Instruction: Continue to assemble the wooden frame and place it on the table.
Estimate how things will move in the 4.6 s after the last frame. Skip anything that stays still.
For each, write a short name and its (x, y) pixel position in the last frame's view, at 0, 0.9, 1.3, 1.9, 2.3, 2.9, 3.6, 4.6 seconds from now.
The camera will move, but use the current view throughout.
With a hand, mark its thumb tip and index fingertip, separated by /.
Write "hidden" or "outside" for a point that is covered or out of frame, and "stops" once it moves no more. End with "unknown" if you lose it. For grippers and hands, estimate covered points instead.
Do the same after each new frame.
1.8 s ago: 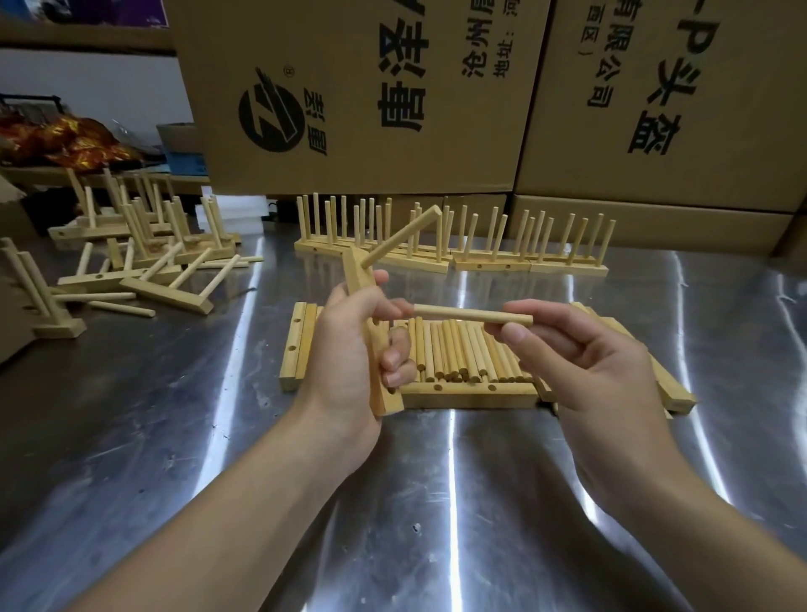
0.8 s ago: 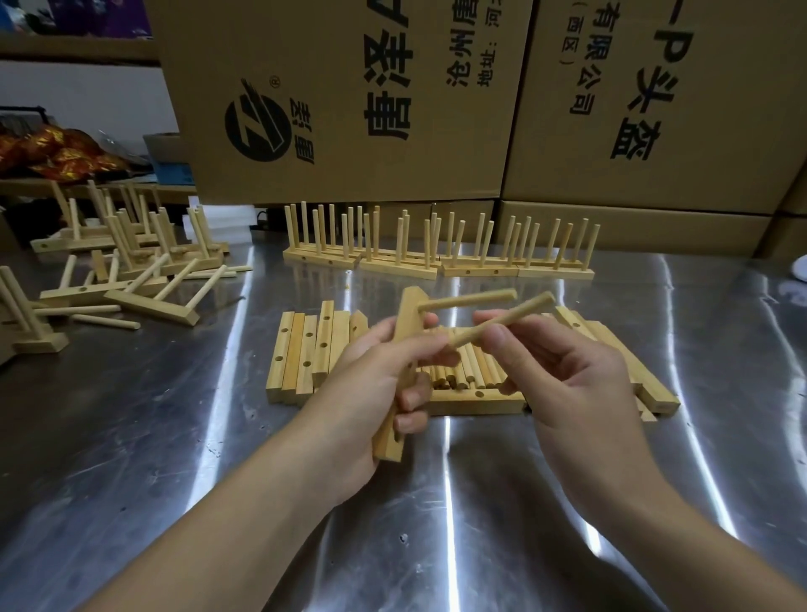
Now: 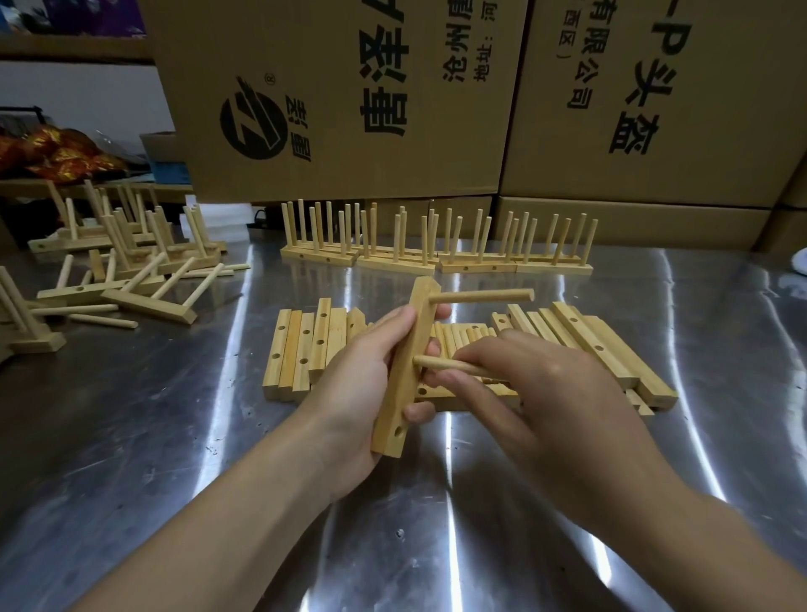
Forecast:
wooden base bar with peg: (406, 366) (424, 350) (427, 361) (418, 370) (424, 356) (378, 368) (283, 334) (291, 343)
wooden dowel: (469, 368) (439, 371) (438, 380) (440, 373) (436, 377) (388, 304) (303, 276) (303, 282)
left hand: (409, 305)/(460, 318) (431, 308)/(470, 327) (434, 316)/(470, 334) (426, 307)/(463, 328) (433, 306)/(468, 325) (378, 316)/(409, 329) (249, 293)/(284, 295) (266, 307)/(295, 302)
right hand: (446, 370)/(446, 379) (442, 378)/(438, 410) (441, 379)/(428, 410) (446, 381)/(447, 404) (448, 377)/(430, 419) (422, 411)/(428, 402) (450, 407)/(443, 373) (492, 346)/(488, 328)

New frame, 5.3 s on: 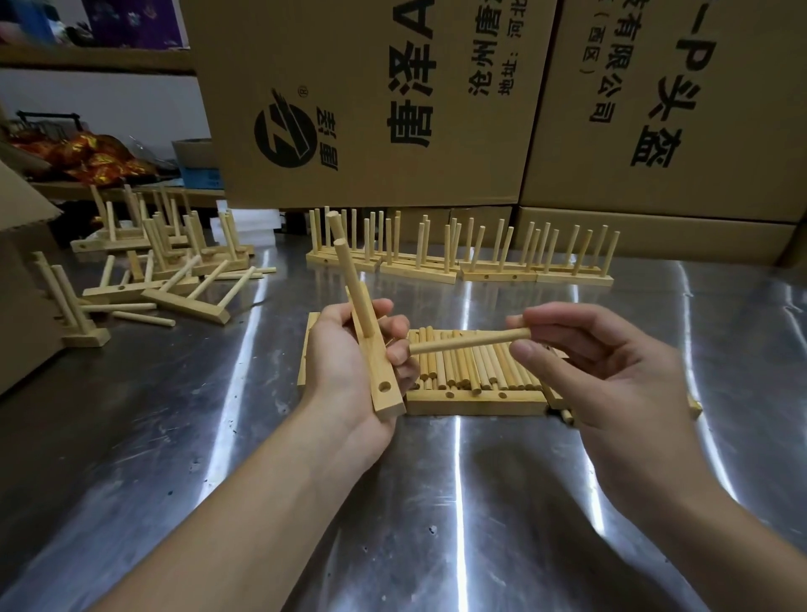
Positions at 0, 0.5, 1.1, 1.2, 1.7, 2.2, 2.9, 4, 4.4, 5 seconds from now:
wooden base bar with peg: (373, 353) (378, 350) (394, 354) (390, 353) (370, 342) (377, 330) (379, 331) (398, 342) (425, 348) (421, 358)
wooden dowel: (357, 288) (355, 285) (438, 304) (430, 301) (406, 289) (420, 279) (440, 306) (466, 325) (498, 351) (488, 358)
wooden dowel: (469, 341) (471, 343) (438, 436) (435, 453) (446, 394) (444, 387) (453, 390) (465, 422) (436, 428) (462, 434)
left hand: (363, 305)/(396, 304) (361, 301)/(397, 302) (384, 300)/(414, 313) (377, 301)/(406, 314) (360, 292)/(387, 304) (369, 274)/(403, 287) (374, 273)/(410, 291) (399, 284)/(432, 304) (425, 284)/(458, 310) (424, 296)/(451, 322)
right hand: (524, 351)/(531, 314) (515, 358)/(517, 322) (469, 394)/(464, 389) (445, 444)/(442, 423) (473, 405)/(470, 403) (472, 405)/(467, 392) (476, 407)/(465, 380) (456, 424)/(451, 428) (441, 429)/(461, 461) (440, 438)/(454, 448)

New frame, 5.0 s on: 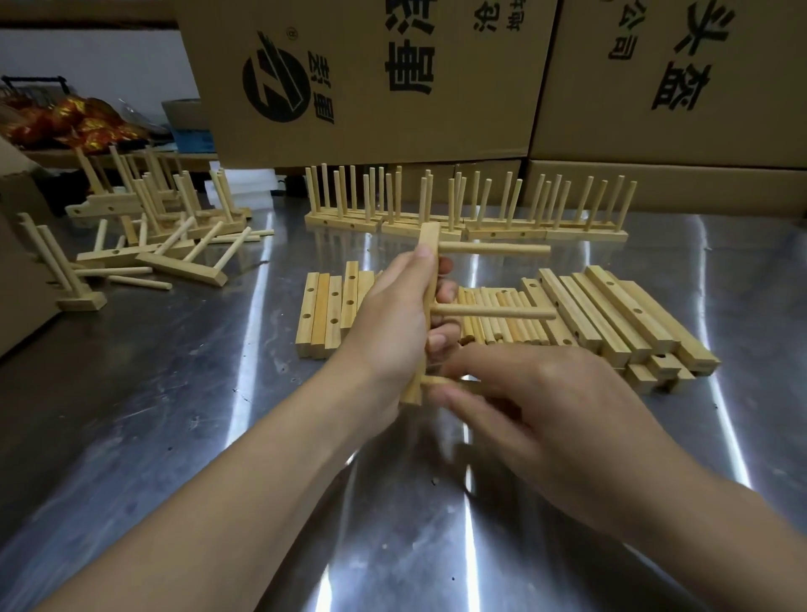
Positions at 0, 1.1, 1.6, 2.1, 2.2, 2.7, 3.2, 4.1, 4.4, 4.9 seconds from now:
wooden base bar with peg: (422, 313) (445, 302) (402, 273) (525, 200) (521, 222) (510, 245) stops
wooden dowel: (493, 312) (514, 325) (448, 225) (532, 154) (525, 188) (516, 216) (513, 210) stops
wooden dowel: (464, 386) hidden (501, 275) (587, 157) (569, 186) (553, 219) (548, 212) stops
wooden base bar with holes: (629, 308) (629, 308) (629, 308) (629, 308) (629, 308) (629, 308) (629, 308) (629, 308) (629, 308) (658, 249)
left hand: (423, 245)/(453, 273) (455, 230)/(478, 270) (359, 224)/(390, 212) (568, 351)/(572, 374) (561, 347)/(567, 373) (557, 367)/(555, 386) (556, 359)/(562, 382) (344, 256)/(354, 269) (351, 282)/(353, 276) (358, 248)/(377, 239)
right hand: (440, 390)/(456, 401) (436, 374)/(435, 433) (455, 335)/(447, 320) (576, 209)/(570, 204) (571, 228)/(567, 227) (547, 248)/(551, 247) (559, 226)/(564, 231) (576, 454)/(572, 470) (619, 263)/(624, 260) (682, 244)/(653, 274)

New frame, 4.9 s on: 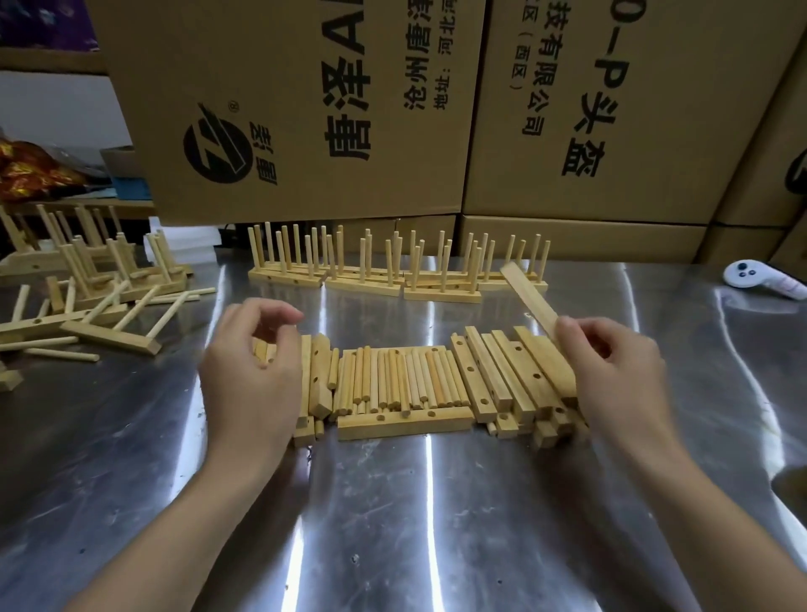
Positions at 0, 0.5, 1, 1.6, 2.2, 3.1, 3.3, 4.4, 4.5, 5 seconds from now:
wooden base bar with holes: (549, 322) (405, 370) (289, 343) (276, 338) (305, 346) (370, 362) (389, 377) (415, 402) (402, 435) (404, 407)
wooden dowel: hidden hidden hidden hidden (446, 348) (451, 382) (475, 375) (472, 362) (451, 372) (433, 384)
left hand: (286, 329)/(303, 322) (405, 369)/(420, 363) (279, 342)/(307, 323) (258, 338)/(292, 321) (326, 328)/(340, 336) (406, 376)/(410, 372) (408, 367)/(428, 368) (440, 396)/(455, 348) (421, 368)/(449, 364) (408, 364)/(429, 413)
right hand: (566, 318)/(549, 341) (424, 391)/(442, 372) (495, 372)/(480, 349) (418, 430)/(406, 389) (483, 353)/(480, 346) (439, 383)/(443, 374) (456, 364)/(453, 366) (473, 353)/(457, 392) (453, 368)/(443, 405) (444, 372)/(439, 426)

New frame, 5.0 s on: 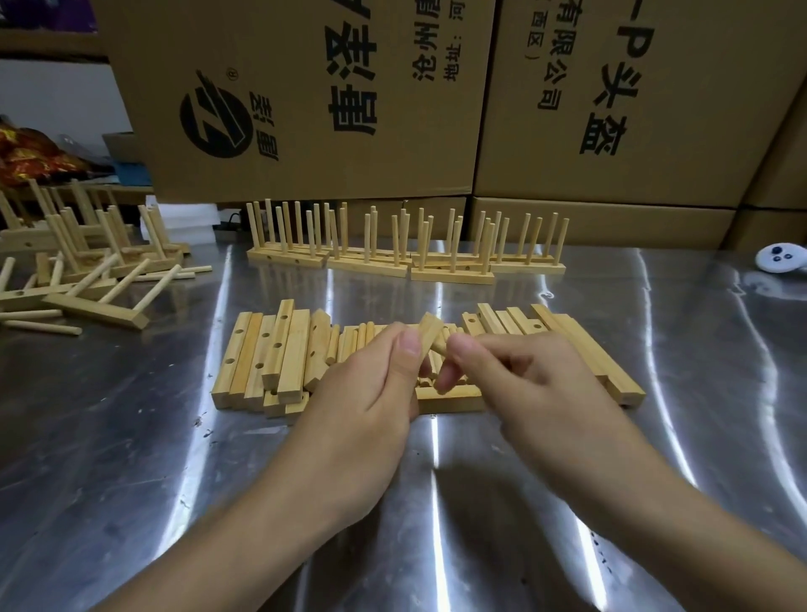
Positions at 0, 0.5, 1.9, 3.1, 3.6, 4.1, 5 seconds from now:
wooden base bar with holes: (410, 372) (415, 366) (267, 335) (352, 380) (372, 380) (374, 374) (383, 392)
wooden dowel: (444, 348) (445, 346) (273, 223) (396, 280) (443, 287) (462, 304) (454, 321)
wooden dowel: hidden hidden (397, 372) (468, 317) (436, 392) (409, 380) (416, 388)
left hand: (415, 321)/(439, 382) (419, 326)/(425, 383) (241, 268)/(275, 287) (356, 303)/(388, 319) (371, 301)/(422, 332) (368, 294)/(429, 312) (375, 309)/(425, 329)
right hand: (457, 334)/(451, 397) (454, 330)/(444, 394) (415, 411)/(396, 380) (483, 308)/(460, 308) (406, 395)/(410, 392) (417, 380)/(402, 392) (404, 403)/(404, 394)

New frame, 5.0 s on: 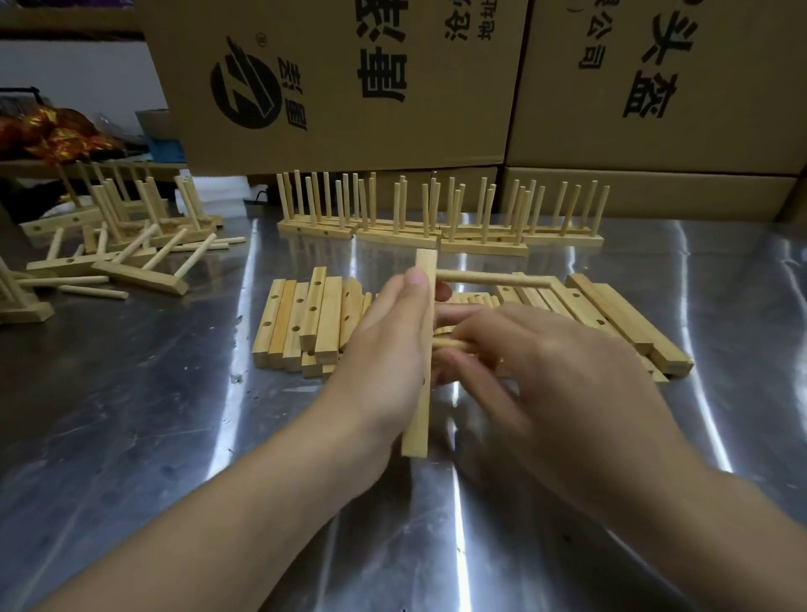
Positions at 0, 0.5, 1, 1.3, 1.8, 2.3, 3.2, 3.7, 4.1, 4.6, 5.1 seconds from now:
wooden base bar with holes: (421, 351) (418, 348) (426, 333) (413, 345) (413, 341) (405, 330) (459, 412) (459, 431) (449, 406) (442, 409) (401, 347)
wooden dowel: (496, 279) (496, 284) (505, 292) (498, 288) (495, 292) (488, 265) (502, 270) (505, 287) (471, 258) (454, 267) (410, 213)
wooden dowel: (456, 346) (442, 350) (441, 354) (434, 348) (433, 351) (438, 336) (471, 348) (479, 364) (459, 332) (452, 330) (409, 281)
left hand: (414, 267)/(464, 289) (418, 259)/(463, 299) (436, 261)/(474, 307) (424, 257)/(468, 303) (421, 259)/(467, 305) (405, 251)/(440, 307) (465, 310)/(502, 367) (465, 326)/(498, 391) (448, 323)/(476, 369) (435, 318)/(463, 362) (381, 262)/(424, 308)
right hand: (445, 359)/(443, 353) (451, 341)/(456, 409) (451, 331)/(456, 408) (443, 339)/(428, 383) (444, 338)/(446, 410) (456, 319)/(447, 344) (497, 283)/(480, 292) (482, 306)/(481, 330) (462, 306)/(443, 297) (434, 323)/(449, 357) (464, 293)/(432, 290)

